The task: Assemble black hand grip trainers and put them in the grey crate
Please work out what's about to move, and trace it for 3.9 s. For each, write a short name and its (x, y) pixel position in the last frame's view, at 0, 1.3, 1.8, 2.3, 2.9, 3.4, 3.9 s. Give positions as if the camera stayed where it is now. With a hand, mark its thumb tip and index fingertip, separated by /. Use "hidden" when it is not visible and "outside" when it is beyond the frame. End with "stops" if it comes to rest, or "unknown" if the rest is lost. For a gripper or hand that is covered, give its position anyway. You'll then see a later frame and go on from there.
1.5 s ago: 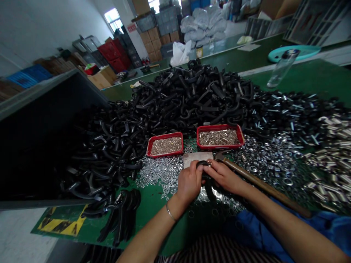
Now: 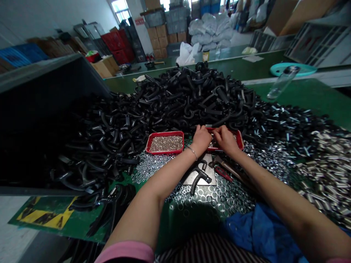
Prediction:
wooden-handled hammer: (241, 180) (241, 180) (249, 178) (248, 180) (240, 183) (257, 180) (270, 176)
left hand: (208, 136)/(206, 138) (197, 166)/(195, 168) (199, 168)/(199, 169) (203, 180)/(203, 169) (201, 179)/(191, 159) (201, 175)/(192, 158) (198, 176)/(193, 165)
right hand: (216, 132)/(215, 132) (206, 160)/(206, 160) (225, 169)/(232, 169) (225, 169)/(227, 169) (217, 171)/(220, 170) (231, 169)/(233, 168) (225, 179)/(229, 179)

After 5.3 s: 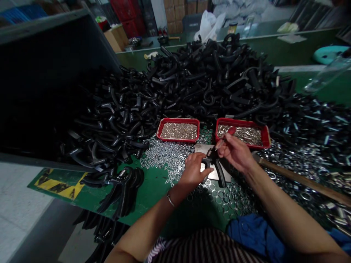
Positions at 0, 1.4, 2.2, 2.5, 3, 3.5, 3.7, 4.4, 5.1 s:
red-handled screwdriver: (224, 139) (236, 160) hidden hidden hidden hidden hidden hidden hidden
left hand: (213, 169)/(208, 157) (205, 154)/(205, 147) (172, 127)/(175, 127) (182, 141)/(183, 140) (212, 158)/(210, 159) (210, 163)/(212, 160) (206, 164)/(208, 158) stops
right hand: (225, 135)/(219, 143) (238, 166)/(241, 165) (187, 131)/(187, 130) (186, 132)/(186, 132) (194, 130)/(193, 129) (221, 160)/(221, 160) (215, 158)/(215, 160) stops

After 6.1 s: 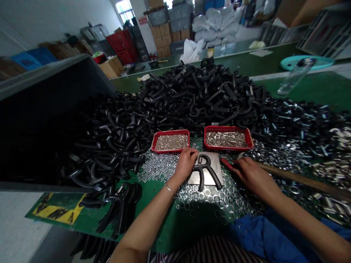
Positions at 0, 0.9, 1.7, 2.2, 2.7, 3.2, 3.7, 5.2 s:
wooden-handled hammer: (288, 175) (288, 175) (288, 175) (288, 175) (283, 173) (286, 176) (261, 172) (253, 194)
red-handled screwdriver: (230, 167) (234, 149) (215, 157) (227, 144) (228, 179) stops
left hand: (197, 154)/(199, 154) (200, 157)/(202, 157) (206, 179)/(202, 169) (205, 178)/(201, 169) (174, 144)/(176, 144) (167, 142)/(168, 140) (173, 139)/(174, 139) (205, 168)/(205, 169)
right hand: (232, 169)/(232, 166) (229, 150)/(229, 151) (205, 161)/(208, 160) (216, 155)/(216, 157) (267, 168)/(265, 164) (269, 174)/(273, 171) (236, 168)/(236, 164) (239, 185)/(236, 181)

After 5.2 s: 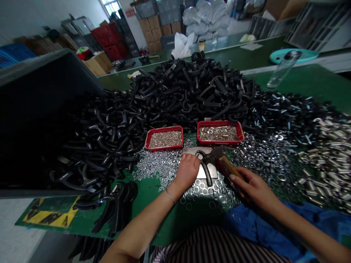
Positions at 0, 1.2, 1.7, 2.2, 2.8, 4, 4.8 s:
black hand grip trainer: (203, 164) (200, 164) (178, 175) (84, 220) hidden hidden hidden
wooden-handled hammer: (244, 184) (240, 158) (252, 169) (269, 185) stops
stack of black hand grip trainers: (118, 204) (118, 204) (118, 204) (118, 204) (107, 214) outside outside
left hand: (199, 163)/(199, 163) (194, 177)/(194, 177) (166, 190)/(166, 189) (97, 223)/(90, 223) (90, 226)/(104, 209) outside outside
right hand: (231, 176)/(228, 173) (218, 157)/(214, 154) unknown

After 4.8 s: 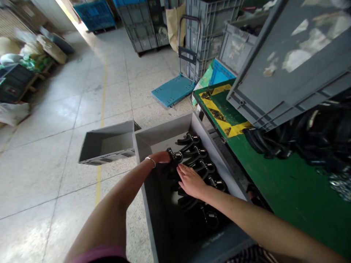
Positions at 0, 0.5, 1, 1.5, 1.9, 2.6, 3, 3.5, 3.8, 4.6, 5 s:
stack of black hand grip trainers: (174, 162) (179, 162) (184, 164) hidden hidden hidden hidden hidden hidden hidden hidden
left hand: (175, 158)/(173, 157) (184, 162)/(183, 161) (192, 157)/(190, 154) outside outside outside outside unknown
right hand: (180, 183)/(177, 168) (186, 174)/(183, 162) unknown

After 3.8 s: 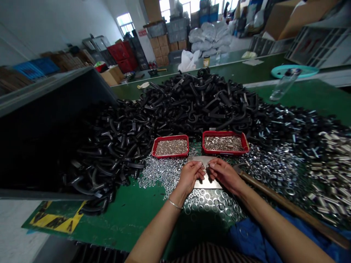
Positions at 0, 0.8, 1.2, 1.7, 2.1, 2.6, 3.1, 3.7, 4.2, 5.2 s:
small metal spring: (208, 165) (217, 154) (221, 154) (217, 159) (214, 161) (215, 161) (211, 165) (212, 167) (213, 170) (209, 166)
left hand: (202, 162)/(201, 165) (216, 176)/(222, 171) (222, 178)/(222, 173) (209, 177)/(209, 176) (215, 197)/(215, 197) (200, 178)/(197, 177) (202, 169)/(199, 168) (211, 167)/(209, 166) (212, 173)/(210, 171) (167, 157)/(164, 156)
right hand: (212, 164)/(211, 164) (221, 153)/(220, 154) (225, 153)/(224, 153) (219, 157)/(218, 158) (216, 160)/(216, 160) (217, 158)/(216, 160) (213, 163)/(212, 164) (215, 163)/(216, 167) (215, 165)/(217, 169) (212, 161)/(213, 158)

